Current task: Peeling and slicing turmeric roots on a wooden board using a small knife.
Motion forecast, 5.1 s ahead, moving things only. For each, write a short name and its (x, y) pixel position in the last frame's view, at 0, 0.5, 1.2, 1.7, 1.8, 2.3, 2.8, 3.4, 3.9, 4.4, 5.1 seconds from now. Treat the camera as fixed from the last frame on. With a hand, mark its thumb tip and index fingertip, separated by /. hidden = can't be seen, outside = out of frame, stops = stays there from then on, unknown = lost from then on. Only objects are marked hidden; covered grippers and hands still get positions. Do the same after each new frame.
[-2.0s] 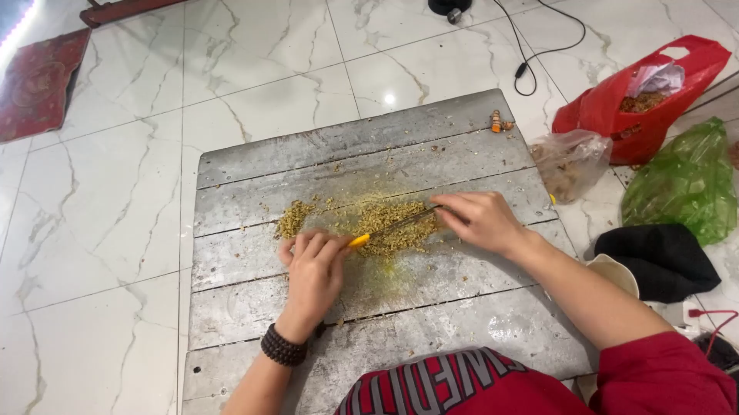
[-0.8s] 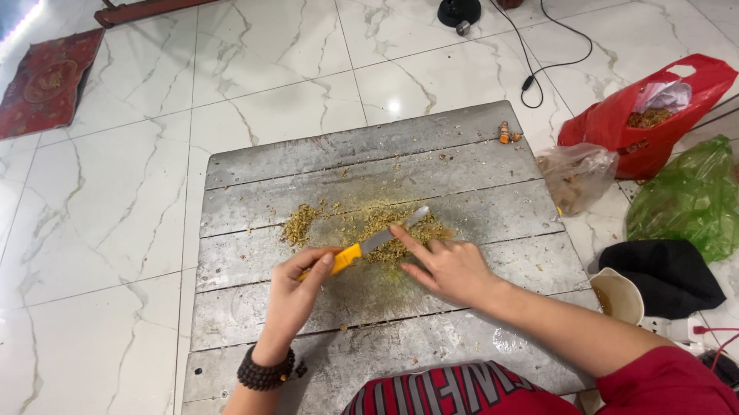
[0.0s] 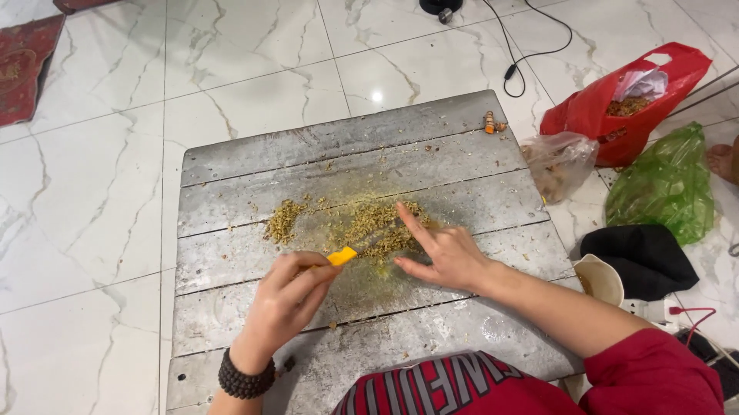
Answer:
small knife with yellow handle: (356, 249) (367, 249) (329, 252) (355, 252) (348, 240) (350, 246) (358, 248) (354, 256) (341, 245) (355, 259) (344, 250)
left hand: (332, 280)/(335, 270) (348, 286)/(351, 280) (285, 270)/(293, 268) (328, 275)/(329, 267) (321, 266)/(321, 257) (320, 265)/(319, 255) (329, 273)/(329, 264) (315, 266)/(315, 262) (300, 254)/(301, 251) (306, 262)/(310, 263) (293, 258)/(298, 262)
right hand: (395, 263)/(399, 202) (381, 296)/(367, 253) (406, 245)/(401, 201) (404, 259)/(390, 218) (405, 258)/(389, 223) (410, 244)/(392, 224) (410, 245)/(385, 220) (415, 246)/(392, 217) (416, 244)/(396, 228) (417, 249)/(392, 227) (421, 236)/(403, 221)

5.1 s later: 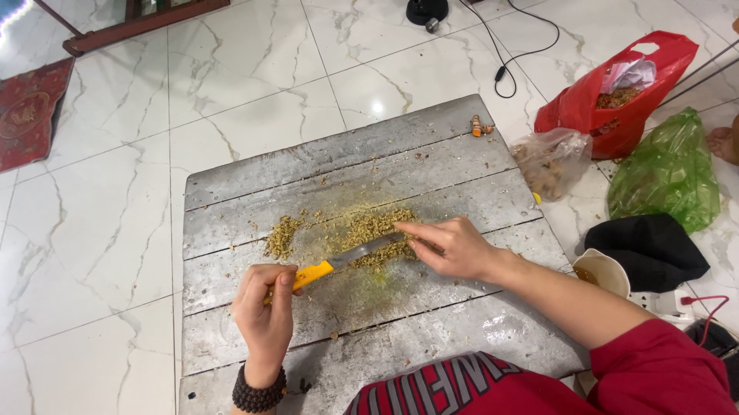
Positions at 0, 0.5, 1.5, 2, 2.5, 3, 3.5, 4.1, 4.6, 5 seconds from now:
small knife with yellow handle: (337, 262) (344, 268) (339, 265) (378, 285) (379, 290) (385, 301) (357, 251) (358, 249) (359, 246) (364, 242)
left hand: (287, 272)/(293, 276) (294, 277)/(298, 278) (265, 262)/(287, 263) (352, 313)/(361, 296) (349, 311)/(359, 297) (357, 322)/(363, 306) (323, 264)/(324, 256) (326, 258)/(325, 257) (327, 253)/(326, 252) (330, 247)/(331, 247)
right hand: (413, 243)/(394, 229) (411, 253)/(392, 243) (410, 238)/(397, 225) (426, 256)/(427, 255) (432, 266)/(435, 268) (441, 279)/(447, 281) (414, 239)/(422, 238) (415, 239)/(423, 236) (418, 238)/(426, 238) (421, 238)/(432, 236)

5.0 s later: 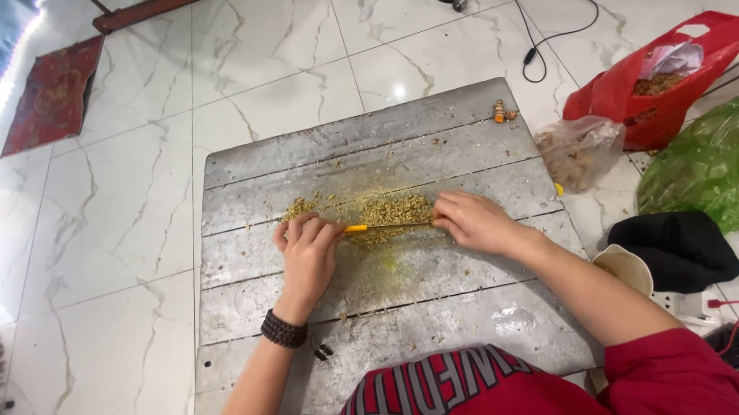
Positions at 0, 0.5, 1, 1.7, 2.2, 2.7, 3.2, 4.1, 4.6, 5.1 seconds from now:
small knife with yellow handle: (376, 227) (378, 219) (381, 213) (383, 207) (385, 205) (389, 205) (385, 199) (389, 210) stops
left hand: (342, 231)/(342, 231) (342, 218)/(344, 219) (346, 210)/(347, 207) (352, 205)/(347, 204) (356, 202)/(355, 201) (359, 199)/(356, 199) (357, 201)/(353, 201) (359, 213)/(353, 216) stops
right hand: (435, 225)/(446, 224) (435, 226)/(446, 223) (439, 226)/(448, 225) (442, 221)/(449, 224) (447, 223)/(452, 222) (450, 223)/(454, 226) (446, 207)/(450, 206) (450, 211)/(455, 212) stops

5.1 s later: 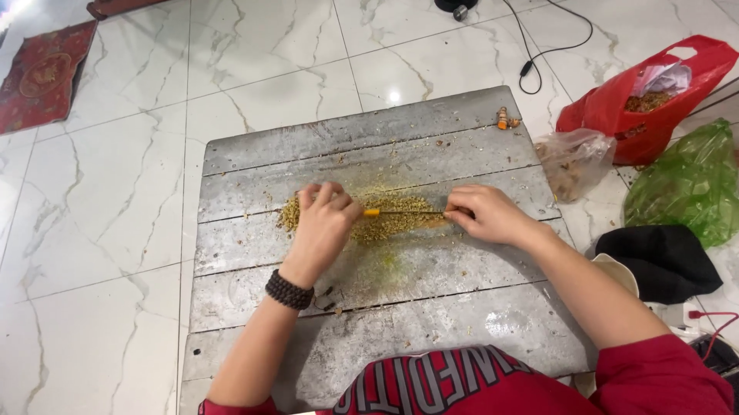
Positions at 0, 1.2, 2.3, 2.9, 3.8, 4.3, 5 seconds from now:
small knife with yellow handle: (388, 212) (380, 222) (388, 233) (390, 241) (378, 219) (382, 208) (387, 203)
left hand: (359, 212)/(355, 218) (341, 228)/(345, 227) (358, 243)/(360, 243) (355, 254)/(362, 254) (337, 219)/(347, 218) (354, 201)/(352, 201) (355, 193)/(361, 194)
right hand: (450, 217)/(455, 219) (438, 219)/(442, 222) (445, 220)/(445, 222) (447, 221)/(450, 222) (436, 225)/(442, 226) (440, 227)/(444, 227) (446, 222)/(450, 227)

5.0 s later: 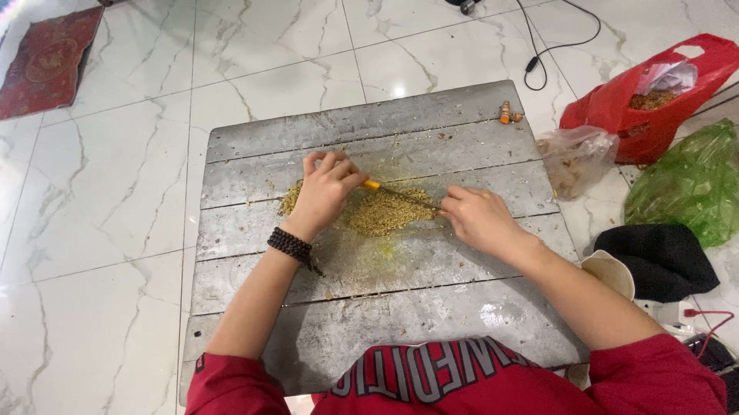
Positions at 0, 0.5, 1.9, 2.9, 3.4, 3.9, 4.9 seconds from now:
small knife with yellow handle: (388, 191) (404, 181) (375, 226) (368, 228) (367, 228) (370, 226) (390, 232)
clear plastic bag of roots: (577, 159) (577, 159) (571, 163) (585, 209) (586, 203) (581, 200) (583, 208)
left hand: (357, 180)/(362, 181) (383, 170)/(385, 166) (341, 226)/(346, 226) (336, 233)/(340, 232) (339, 234)/(337, 234) (342, 232)/(340, 233) (356, 266)/(374, 234)
right hand: (446, 212)/(450, 217) (459, 219)/(453, 223) (577, 145)/(574, 138) (621, 213)/(635, 194) (558, 218)/(573, 195) (538, 203)/(547, 194) (573, 161)/(556, 142)

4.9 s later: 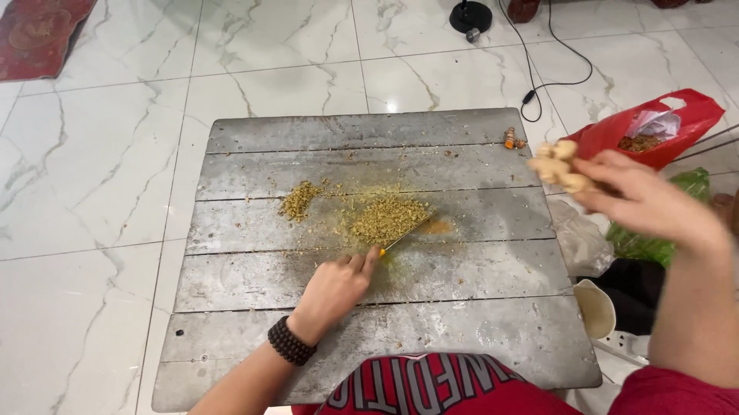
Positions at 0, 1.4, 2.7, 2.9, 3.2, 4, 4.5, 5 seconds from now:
small knife with yellow handle: (393, 244) (379, 244) (375, 212) (379, 210) (388, 199) (389, 208) (378, 216) (372, 221)
knobby pale ginger root: (559, 168) (470, 173) stops
left hand: (355, 275)/(377, 245) (351, 256)/(355, 248) (349, 206)/(340, 204) (356, 207)/(347, 203) (365, 196)/(355, 192) (366, 205)/(356, 205) (354, 215)/(344, 215) (345, 224)/(339, 226)
right hand: (577, 192)/(560, 174) (433, 227)/(439, 224) (432, 233)/(444, 235) (439, 229)/(445, 230) (444, 214)/(449, 215) (444, 228)/(448, 225) (433, 226)/(436, 228) (428, 225)/(430, 227)

